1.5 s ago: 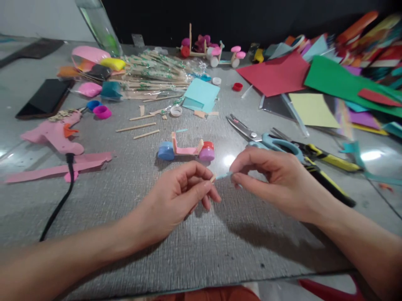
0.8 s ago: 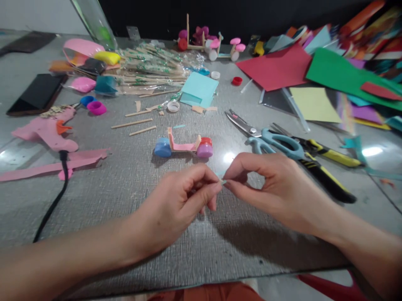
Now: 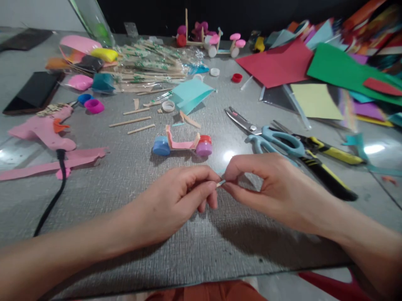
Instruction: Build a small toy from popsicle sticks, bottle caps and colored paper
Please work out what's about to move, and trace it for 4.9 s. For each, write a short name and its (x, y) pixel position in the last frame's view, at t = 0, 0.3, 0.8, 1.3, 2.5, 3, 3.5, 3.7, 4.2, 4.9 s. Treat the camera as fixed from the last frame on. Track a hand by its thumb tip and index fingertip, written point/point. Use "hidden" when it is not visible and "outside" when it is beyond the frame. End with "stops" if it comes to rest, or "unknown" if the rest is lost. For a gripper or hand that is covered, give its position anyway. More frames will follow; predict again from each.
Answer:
short wooden stick: (219, 184) (220, 182) hidden hidden (217, 183) hidden hidden hidden hidden (208, 187)
small light blue paper strip: (222, 182) (222, 182) (220, 180) (218, 182) (221, 184) (220, 181) (228, 173) (228, 174) (226, 179) (222, 186)
left hand: (217, 185)/(221, 203) (222, 185)/(223, 204) (220, 183)/(216, 199) (219, 182)/(218, 198) (216, 182)/(221, 188) (208, 185)/(218, 186) (207, 189)/(225, 192) (209, 191)/(225, 194) (210, 187)/(219, 197) (214, 188)/(214, 198)
right hand: (230, 184)/(229, 195) (228, 184)/(231, 196) (225, 183)/(227, 186) (227, 184)/(226, 196) (227, 180)/(232, 194) (228, 177)/(234, 193) (223, 181)/(233, 196) (218, 183)/(234, 196) (219, 188)/(231, 197) (224, 188)/(226, 198)

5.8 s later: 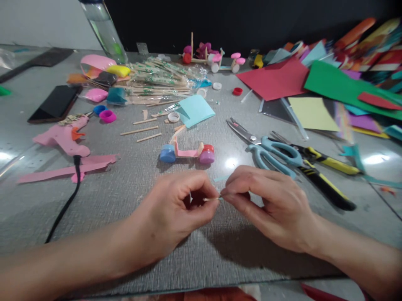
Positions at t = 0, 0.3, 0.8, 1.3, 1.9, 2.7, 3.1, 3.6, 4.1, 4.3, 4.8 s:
short wooden stick: (212, 199) (211, 199) (211, 201) hidden hidden hidden hidden hidden (214, 190) (214, 191) (209, 193)
small light blue paper strip: (223, 197) (226, 200) (228, 208) (228, 204) (225, 196) (225, 197) (224, 196) (225, 195) (223, 190) (223, 193) (215, 194)
left hand: (215, 199)/(214, 209) (215, 200)/(215, 209) (219, 203)/(215, 212) (222, 200)/(219, 210) (219, 202)/(226, 202) (218, 201)/(222, 205) (221, 199)/(221, 202) (220, 199)/(221, 202) (224, 192)/(220, 194) (224, 194)/(218, 195) (215, 194)/(212, 198)
right hand: (228, 194)/(229, 204) (229, 199)/(228, 209) (230, 205)/(224, 208) (229, 203)/(227, 208) (228, 196)/(231, 203) (227, 197)/(230, 208) (228, 195)/(229, 202) (228, 195)/(232, 206) (224, 192)/(225, 196) (224, 195)/(227, 197) (254, 139)/(250, 142)

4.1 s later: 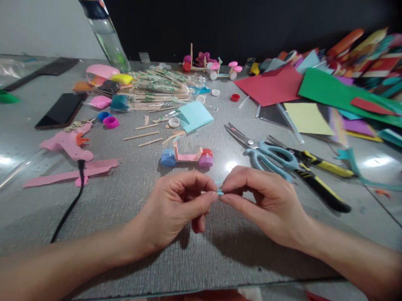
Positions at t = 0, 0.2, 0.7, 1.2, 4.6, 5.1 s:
short wooden stick: (212, 192) (212, 193) (207, 196) hidden (87, 191) (83, 190)
small light blue paper strip: (220, 192) (221, 195) (214, 196) hidden (96, 186) (91, 185)
left hand: (222, 194)/(218, 197) (222, 196)/(217, 197) (213, 197)/(210, 200) unknown
right hand: (221, 195)/(223, 198) (222, 197)/(224, 199) (250, 143)/(247, 147) (103, 174)/(112, 180) unknown

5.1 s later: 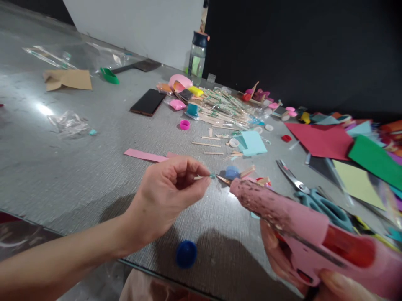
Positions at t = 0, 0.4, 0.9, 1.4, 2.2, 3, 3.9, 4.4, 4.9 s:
short wooden stick: (205, 177) (204, 177) (181, 190) (91, 278) (189, 242) (274, 213) (291, 188) (302, 199) (297, 207)
small light blue paper strip: (213, 176) (212, 176) (191, 188) (115, 266) (196, 242) (280, 214) (304, 186) (319, 202) (317, 209)
pink hot glue gun: hidden hidden (246, 180) (154, 133) stops
left hand: (207, 180)/(208, 179) (209, 180)/(209, 180) (187, 191)/(187, 195) (93, 267)/(95, 288) (192, 247)/(187, 247) (280, 207)/(266, 221) (285, 194)/(274, 202) (285, 201)/(284, 209) (274, 206)/(279, 215)

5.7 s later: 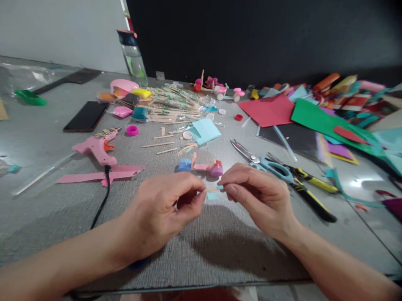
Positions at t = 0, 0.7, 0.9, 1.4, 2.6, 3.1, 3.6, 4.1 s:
short wooden stick: (214, 189) (214, 193) (212, 195) (215, 192) (210, 195) (209, 195) stops
small light blue paper strip: (220, 187) (221, 190) (220, 191) (219, 193) (213, 195) (210, 196) stops
left hand: (199, 193)/(202, 200) (201, 198)/(207, 199) (211, 204)/(216, 190) (206, 196)/(213, 201) (211, 196)/(209, 200) (210, 194)/(208, 202) (206, 193)/(207, 197) (205, 192)/(203, 200)
right hand: (225, 187)/(218, 189) (223, 190)/(223, 195) (223, 192)/(223, 198) (223, 190)/(220, 199) (215, 196)/(215, 195) (213, 196)/(215, 200) (209, 196)/(208, 196) (209, 199)/(210, 200)

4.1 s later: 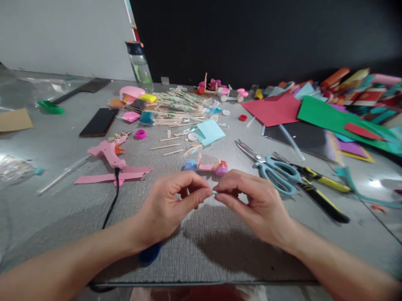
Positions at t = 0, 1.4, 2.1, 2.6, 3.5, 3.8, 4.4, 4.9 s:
short wooden stick: (212, 192) (200, 182) (200, 182) (202, 184) (211, 198) (211, 199) (208, 196) (210, 199)
small light blue paper strip: (215, 198) (215, 198) (215, 198) (215, 198) (209, 191) (207, 194) (208, 194) (204, 195)
left hand: (211, 190)/(209, 198) (201, 180)/(203, 182) (206, 187)/(200, 186) (204, 187)/(203, 186) (213, 201)/(212, 193) (212, 201)/(213, 197) (211, 199)/(213, 195) (211, 202)/(211, 199)
right hand: (215, 196)/(216, 198) (223, 196)/(224, 202) (245, 191)/(241, 194) (247, 196)/(243, 200) (215, 194)/(213, 194) (214, 196)/(212, 194) (216, 193)/(212, 194) (209, 199)/(214, 205)

